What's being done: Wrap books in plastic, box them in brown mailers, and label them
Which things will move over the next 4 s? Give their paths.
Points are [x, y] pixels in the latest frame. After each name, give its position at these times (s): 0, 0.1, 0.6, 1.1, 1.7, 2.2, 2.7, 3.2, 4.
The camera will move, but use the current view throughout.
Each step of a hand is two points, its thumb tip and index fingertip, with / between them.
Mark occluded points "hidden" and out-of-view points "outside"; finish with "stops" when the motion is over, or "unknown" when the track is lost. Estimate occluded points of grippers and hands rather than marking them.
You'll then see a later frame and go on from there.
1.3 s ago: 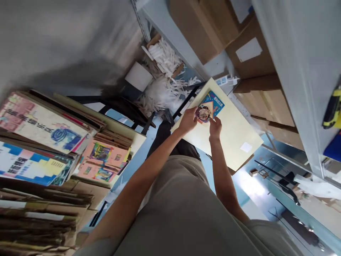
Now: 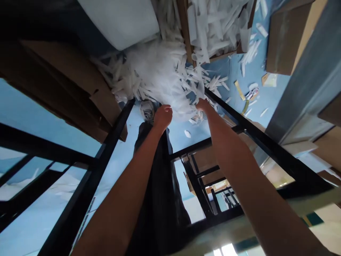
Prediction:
translucent white wrapping sheet: [198, 89] [198, 90] [193, 84] [183, 122] hidden hidden hidden hidden [233, 218]
left hand: [169, 110]/[172, 107] [171, 112]/[173, 109] [195, 107]/[183, 101] [203, 164]/[186, 158] unknown
right hand: [196, 106]/[198, 100] [194, 103]/[197, 99] [184, 114]/[189, 101] [192, 233]/[179, 171] unknown

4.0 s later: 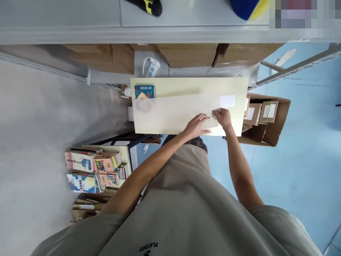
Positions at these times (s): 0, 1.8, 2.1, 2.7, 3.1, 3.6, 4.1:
blue children's book: [145, 98] hidden [141, 82] [191, 114] [195, 113] stops
right hand: [212, 111]/[213, 115] [151, 112]/[157, 116] [152, 114]/[155, 119] [198, 112]/[198, 119] [202, 114]/[203, 119] [214, 116]/[213, 119] [199, 118]/[198, 120]

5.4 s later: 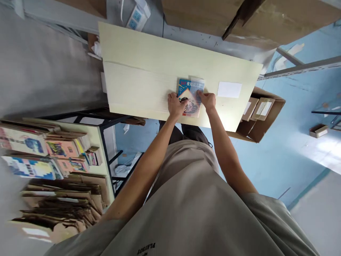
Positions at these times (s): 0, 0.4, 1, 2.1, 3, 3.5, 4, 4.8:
blue children's book: [190, 97] [187, 92] [180, 93] [164, 97] [162, 95] stops
translucent white wrapping sheet: [173, 92] [171, 88] [165, 94] [154, 93] stops
yellow and black utility knife: hidden hidden hidden outside outside [178, 4] [177, 108] [163, 89]
left hand: [188, 101]/[179, 96] [198, 109]/[193, 100] [182, 116]/[180, 100] [145, 100]/[148, 91] unknown

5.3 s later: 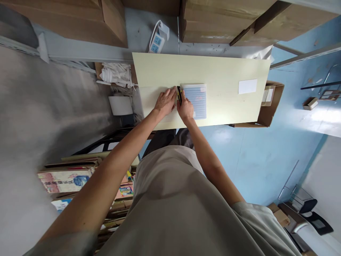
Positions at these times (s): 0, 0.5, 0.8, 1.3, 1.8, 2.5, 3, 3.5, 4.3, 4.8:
blue children's book: [194, 102] [194, 102] [194, 102] [194, 102] [194, 102] [194, 102] [194, 102] [195, 102] [203, 102] [216, 96]
translucent white wrapping sheet: [185, 102] [185, 102] [185, 102] [185, 102] [185, 102] [185, 102] [185, 102] [194, 102] [202, 102] [214, 96]
yellow and black utility knife: [180, 97] [180, 95] [181, 98] [183, 113] [187, 129] [222, 65] outside outside stops
left hand: [180, 105]/[180, 89] [180, 105]/[180, 89] [181, 106]/[180, 90] [184, 105]/[180, 89] [185, 104]/[180, 90] [183, 96]/[184, 81] [230, 1]/outside [186, 108]/[182, 102] [201, 109]/[197, 104] [197, 97]/[191, 92]
right hand: [178, 99]/[184, 88] [178, 99]/[182, 87] [180, 103]/[183, 93] [185, 121]/[185, 110] [190, 136]/[189, 126] [221, 81]/[228, 58] outside [208, 85]/[206, 81] [208, 103]/[213, 106] [224, 97]/[217, 93]

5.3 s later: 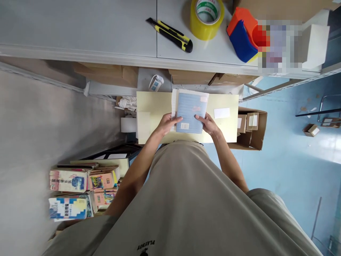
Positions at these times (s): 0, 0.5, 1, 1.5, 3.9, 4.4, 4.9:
blue children's book: [191, 112] [184, 109] [184, 106] [176, 115] [148, 106] stops
translucent white wrapping sheet: [190, 112] [184, 109] [184, 106] [176, 115] [148, 107] stops
left hand: [184, 118]/[182, 117] [183, 115]/[181, 117] [188, 123]/[185, 110] [165, 117]/[164, 112] [145, 112]/[143, 105] [135, 142]/[131, 133] [107, 209]/[98, 198]
right hand: [195, 115]/[192, 112] [180, 113]/[183, 106] [187, 109]/[187, 118] [189, 112]/[180, 114] unknown

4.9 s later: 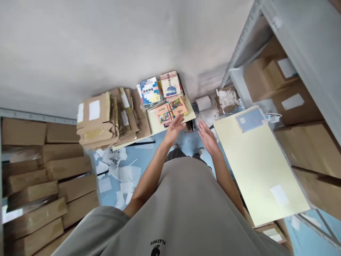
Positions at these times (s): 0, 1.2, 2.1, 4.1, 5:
brown cardboard mailer: [94, 117] [89, 119] [104, 100] [260, 163] [270, 164]
left hand: [187, 124]/[183, 112] [93, 138]/[94, 141] [86, 131]/[97, 127] [251, 143]/[256, 140] [269, 151]/[263, 144]
right hand: [201, 128]/[199, 119] [100, 134]/[113, 126] [113, 136]/[124, 129] unknown

